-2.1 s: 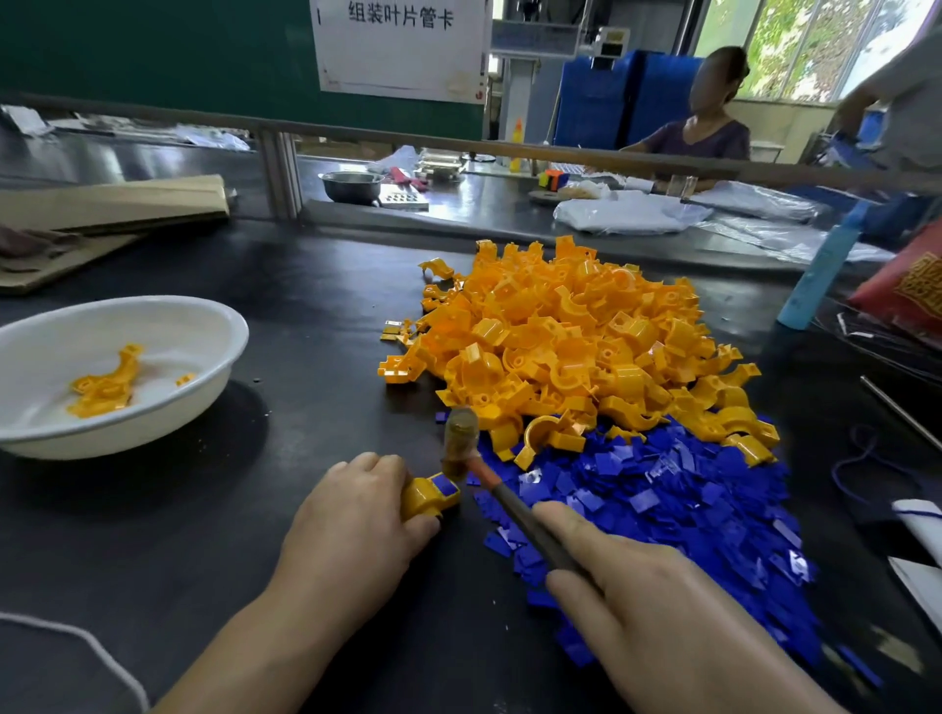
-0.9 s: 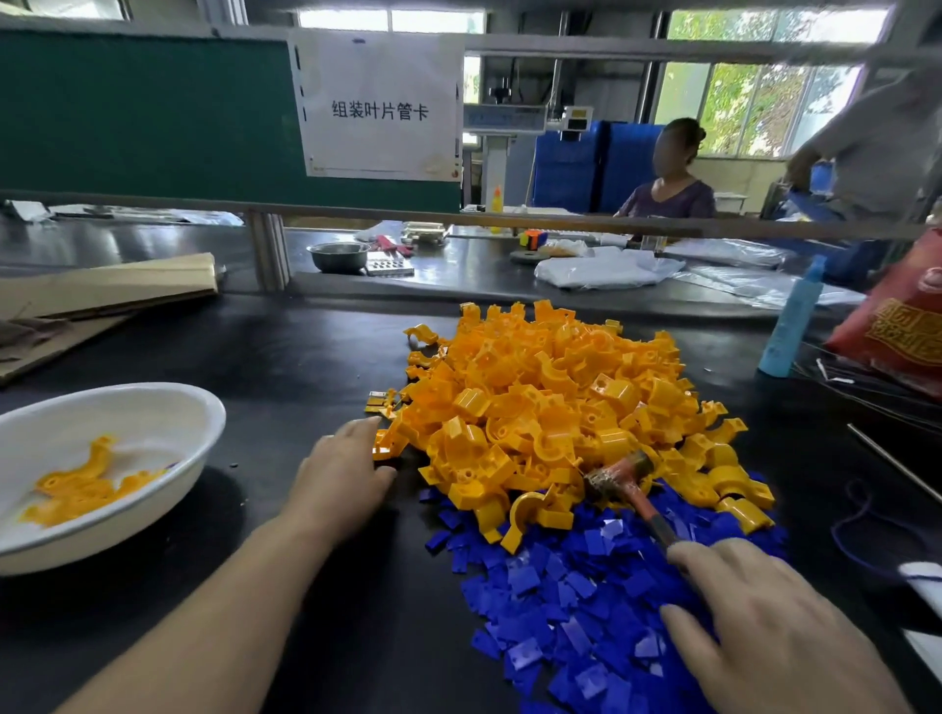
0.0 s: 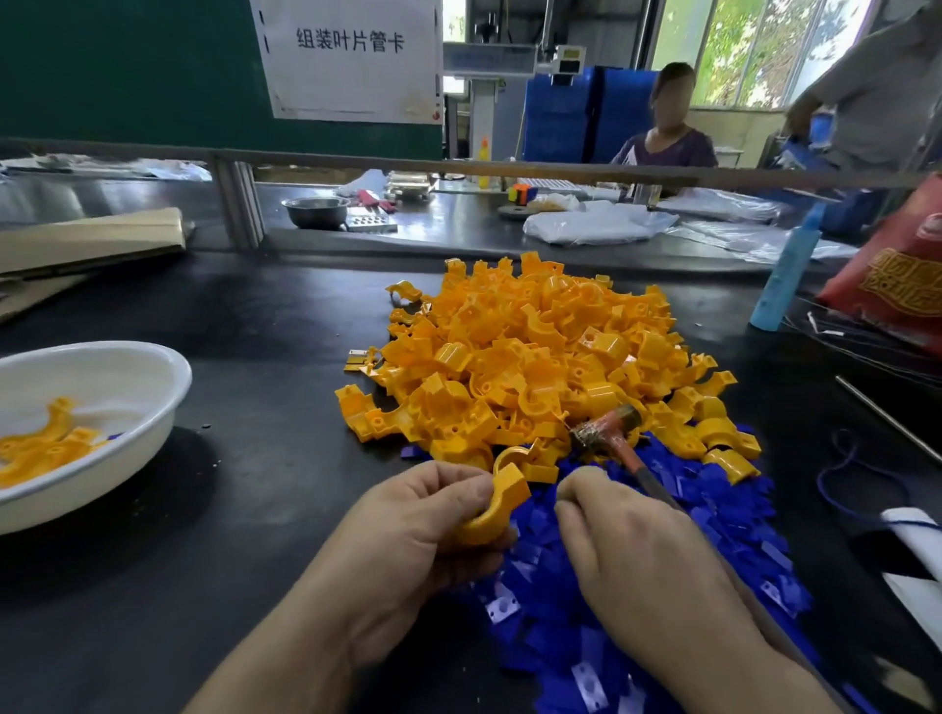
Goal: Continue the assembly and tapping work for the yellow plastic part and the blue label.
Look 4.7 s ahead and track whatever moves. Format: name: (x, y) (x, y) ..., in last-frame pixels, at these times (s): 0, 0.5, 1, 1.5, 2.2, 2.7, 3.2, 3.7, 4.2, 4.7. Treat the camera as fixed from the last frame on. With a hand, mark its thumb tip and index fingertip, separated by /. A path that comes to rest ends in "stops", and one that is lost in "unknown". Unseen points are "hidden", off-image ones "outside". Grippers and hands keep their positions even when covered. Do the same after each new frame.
small hammer with dark and red handle: (667, 501) (667, 501) (667, 501) (667, 501) (667, 501) (667, 501) (667, 501) (667, 501) (673, 526) (520, 609)
yellow plastic clamp: (493, 508) (495, 514) (502, 527) (520, 544) (530, 556) (526, 561) (527, 570) (381, 552) (359, 547) (387, 557)
small blue plastic label: hidden (535, 496) (527, 493) (532, 496) (539, 501) (535, 512) (534, 512) (410, 511) (371, 535) (407, 544)
left hand: (492, 488)/(501, 492) (505, 503)/(520, 481) (494, 481)/(531, 519) (499, 473)/(536, 503) (517, 501)/(532, 488) (525, 507)/(532, 478) (520, 504)/(539, 494) (402, 480)/(404, 487) (392, 551)/(353, 509) (425, 562)/(389, 522)
right hand: (548, 491)/(546, 499) (540, 500)/(530, 476) (529, 502)/(516, 489) (539, 504)/(532, 488) (563, 495)/(537, 480) (556, 512)/(530, 479) (540, 510)/(526, 485) (627, 480)/(635, 426) (666, 535)/(667, 482) (556, 606)/(531, 525)

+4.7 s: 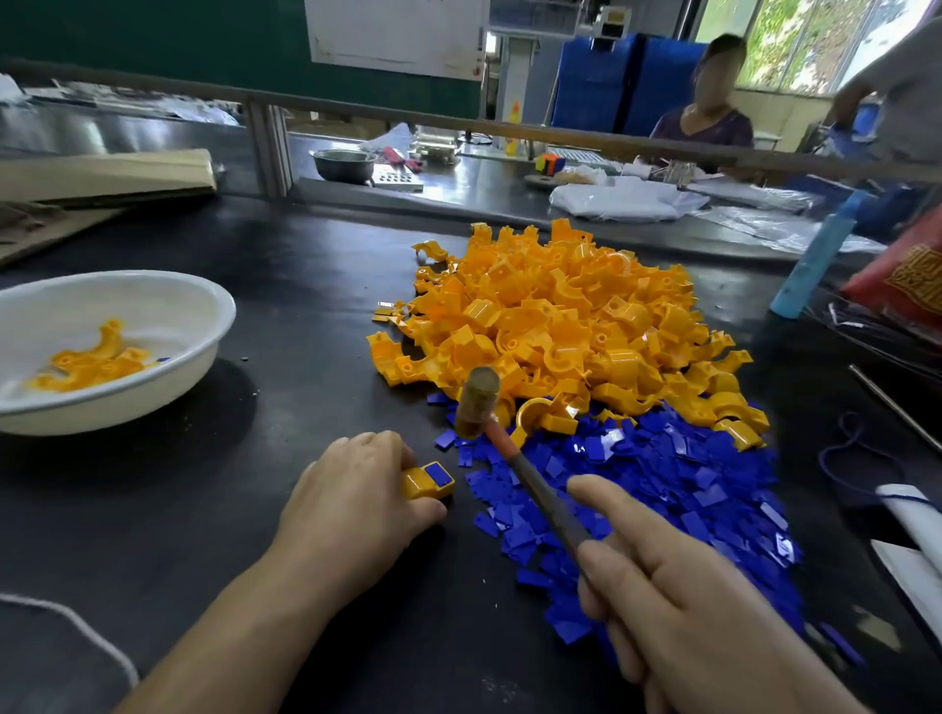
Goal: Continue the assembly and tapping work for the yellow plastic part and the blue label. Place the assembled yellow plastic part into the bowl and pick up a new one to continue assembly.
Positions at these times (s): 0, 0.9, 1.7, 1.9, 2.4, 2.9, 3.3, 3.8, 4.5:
small hammer with dark and red handle: (556, 512) (522, 538) (655, 422) (688, 441) (687, 456) (710, 489) stops
yellow plastic clamp: (419, 483) (421, 483) (406, 457) (277, 312) (210, 336) (155, 355) stops
yellow plastic clamp: (391, 361) (391, 361) (391, 361) (391, 361) (391, 361) (402, 376) (458, 424) (469, 465) (507, 478)
small blue plastic label: (437, 474) (437, 474) (422, 445) (280, 299) (222, 325) (174, 345) stops
left hand: (451, 492)/(419, 455) (447, 490)/(417, 459) (436, 461)/(418, 421) (294, 306)/(280, 302) (284, 334)/(259, 306) (402, 400)/(412, 358) (424, 376)/(446, 375) (480, 414)/(473, 416) (527, 447)/(518, 433)
right hand: (579, 524)/(563, 453) (532, 540)/(513, 463) (646, 450)/(647, 398) (683, 458)/(698, 408) (669, 467)/(674, 420) (590, 533)/(601, 481) (542, 515)/(555, 458) (518, 502)/(523, 464) (558, 463)/(569, 479)

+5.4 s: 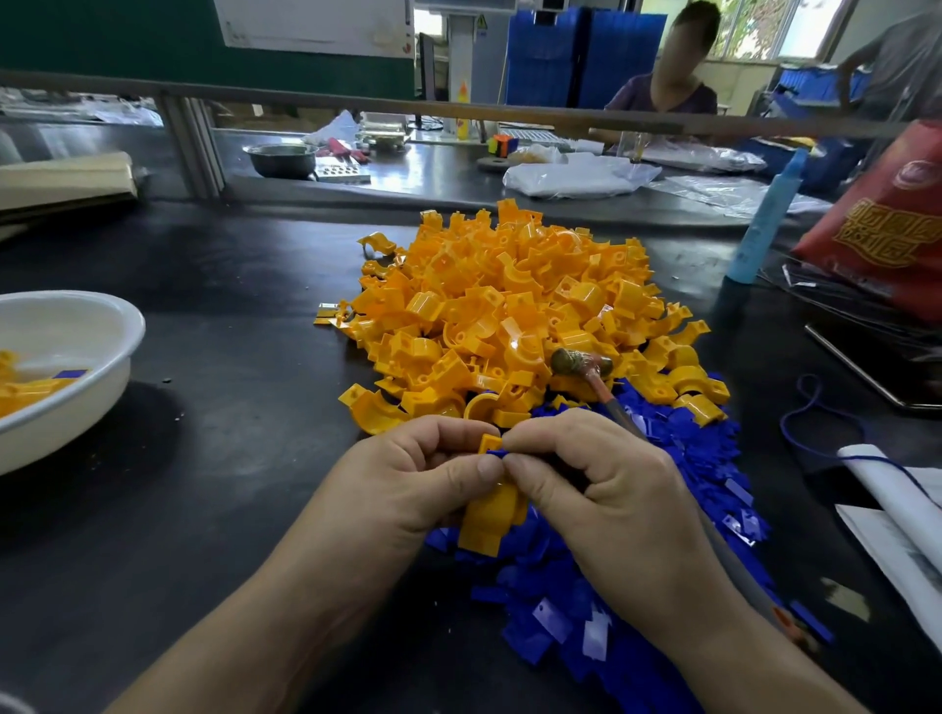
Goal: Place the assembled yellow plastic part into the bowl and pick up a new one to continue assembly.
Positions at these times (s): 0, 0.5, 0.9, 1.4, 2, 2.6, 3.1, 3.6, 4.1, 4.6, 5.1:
small hammer with dark and red handle: (626, 423) (626, 423) (626, 423) (626, 423) (647, 415) (488, 551) (468, 568) (467, 539) (615, 437) (625, 456) (591, 413)
yellow plastic clamp: (490, 509) (486, 509) (483, 514) (343, 510) (365, 493) (369, 498) (365, 498) (366, 498) (379, 496) (64, 320) (45, 381)
small blue plastic label: (499, 453) (503, 459) (496, 460) (376, 476) (385, 479) (390, 483) (385, 482) (388, 485) (391, 482) (67, 302) (66, 367)
left hand: (497, 472)/(499, 438) (501, 455)/(503, 446) (483, 462)/(500, 448) (378, 448)/(385, 456) (392, 495)/(364, 456) (401, 499)/(377, 462) (398, 497)/(374, 470) (398, 498)/(370, 468) (402, 491)/(398, 432) (63, 339)/(40, 330) (319, 416)/(315, 369)
right hand: (504, 460)/(487, 441) (512, 462)/(492, 442) (512, 470)/(492, 441) (630, 448)/(649, 386) (641, 448)/(625, 415) (489, 612)/(466, 485) (488, 585)/(466, 479) (492, 543)/(471, 457) (615, 468)/(617, 411) (608, 477)/(615, 421) (515, 519)/(543, 428)

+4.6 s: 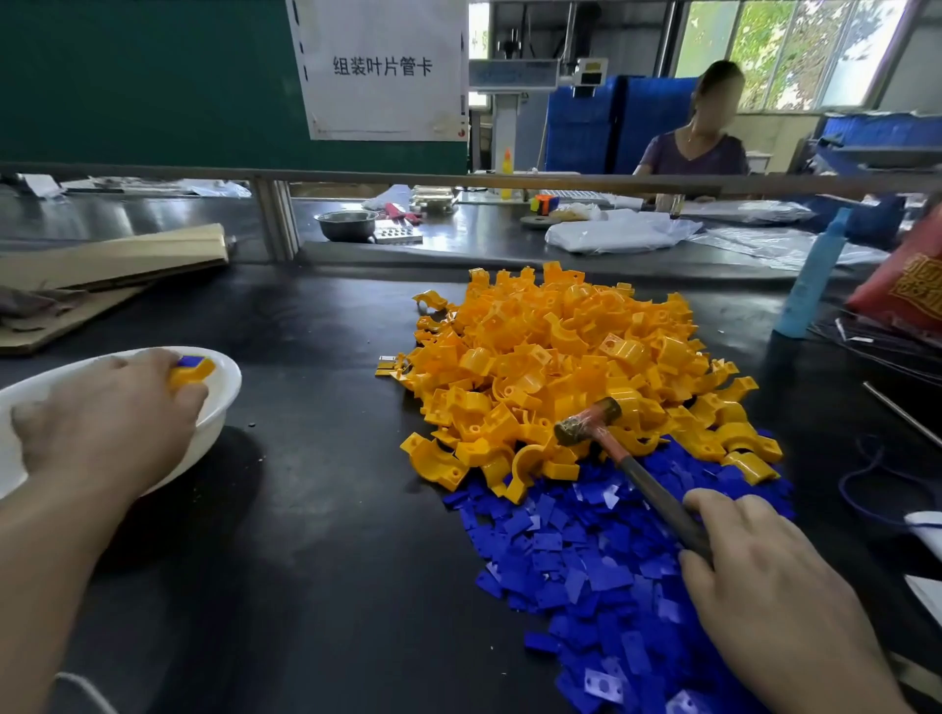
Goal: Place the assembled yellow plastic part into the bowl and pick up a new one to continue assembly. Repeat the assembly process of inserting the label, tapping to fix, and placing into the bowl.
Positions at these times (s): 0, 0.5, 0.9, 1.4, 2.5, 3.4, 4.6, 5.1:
small hammer with dark and red handle: (670, 512) (637, 472) (637, 472) (637, 472) (637, 472) (637, 472) (692, 540) (633, 528)
yellow plastic clamp: (187, 375) (164, 426) stops
yellow plastic clamp: (433, 461) (433, 461) (464, 498) (493, 531) (537, 554) (542, 561) (405, 533) (415, 544)
small blue plastic label: (190, 361) (181, 415) stops
small blue plastic label: hidden hidden hidden hidden (551, 503) (552, 507) (419, 526) (433, 532)
left hand: (183, 390)/(164, 382) (386, 463)/(382, 420) (475, 500)/(476, 458) (508, 477)/(515, 461) (541, 507)/(550, 498) (541, 513)/(555, 501) (435, 525)/(401, 518) (440, 545)/(411, 516)
right hand: (655, 533)/(661, 478) (566, 568)/(590, 482) (545, 546)/(546, 524) (571, 503)/(563, 509) (566, 513)/(547, 480) (564, 517)/(545, 492) (683, 553)/(686, 495) (649, 563)/(625, 547)

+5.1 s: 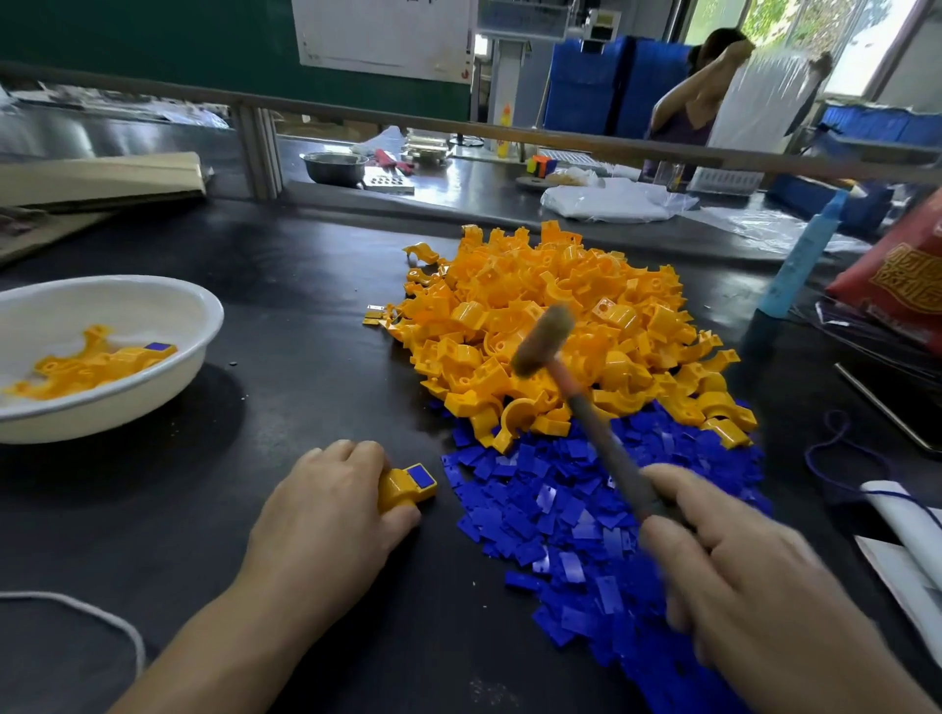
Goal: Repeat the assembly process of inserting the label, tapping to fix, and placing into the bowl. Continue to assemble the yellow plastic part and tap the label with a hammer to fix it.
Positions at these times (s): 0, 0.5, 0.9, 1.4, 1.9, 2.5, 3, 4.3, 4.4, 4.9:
small hammer with dark and red handle: (626, 474) (531, 533) (520, 537) (564, 496) (661, 470) (610, 383) stops
yellow plastic clamp: (403, 486) (403, 486) (405, 487) (406, 486) (299, 360) (137, 355) stops
yellow plastic clamp: hidden hidden hidden hidden hidden hidden (429, 412) (505, 418) (514, 424) (554, 454)
small blue plastic label: (421, 476) (421, 476) (420, 476) (422, 477) (305, 348) (154, 343) stops
left hand: (428, 488)/(399, 460) (427, 487)/(398, 463) (426, 488)/(397, 464) (425, 491)/(394, 464) (322, 364)/(307, 350) (307, 355)/(277, 319) (446, 424)/(428, 410) (511, 461)/(505, 433) (524, 459)/(516, 441) (567, 495)/(549, 467)
right hand: (636, 509)/(615, 493) (536, 585)/(528, 498) (549, 556)/(534, 462) (575, 551)/(542, 486) (661, 492)/(670, 439) (500, 630)/(492, 595) (514, 507)/(515, 487) (575, 431)/(573, 412) (572, 430)/(567, 419) (594, 425)/(574, 403)

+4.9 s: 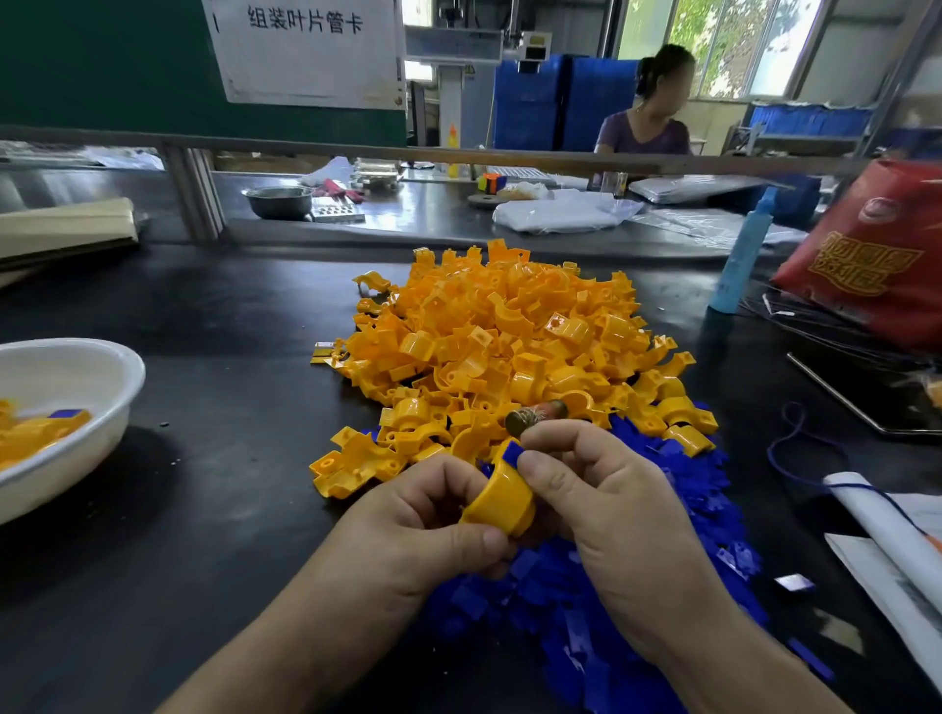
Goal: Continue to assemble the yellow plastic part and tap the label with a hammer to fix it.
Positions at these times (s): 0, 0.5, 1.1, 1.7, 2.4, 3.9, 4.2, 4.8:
small hammer with dark and red handle: (552, 412) (552, 412) (552, 412) (552, 412) (617, 500) (613, 494) (635, 516) (620, 509)
yellow plastic clamp: (500, 498) (487, 548) (490, 556) (346, 592) (339, 573) (350, 569) (179, 413) (24, 429)
small blue plastic label: (514, 455) (489, 492) (485, 497) (381, 549) (351, 548) (360, 551) (187, 387) hidden
left hand: (515, 545)/(499, 511) (478, 492)/(501, 477) (477, 503)/(497, 493) (373, 529)/(387, 538) (385, 577)/(329, 541) (379, 570)/(355, 483) (212, 416)/(183, 384) (329, 482)/(313, 413)
right hand: (537, 464)/(516, 439) (496, 495)/(474, 470) (498, 500)/(479, 485) (649, 514)/(660, 437) (645, 570)/(613, 532) (621, 588)/(602, 512) (668, 651)/(651, 553) (629, 645)/(622, 549)

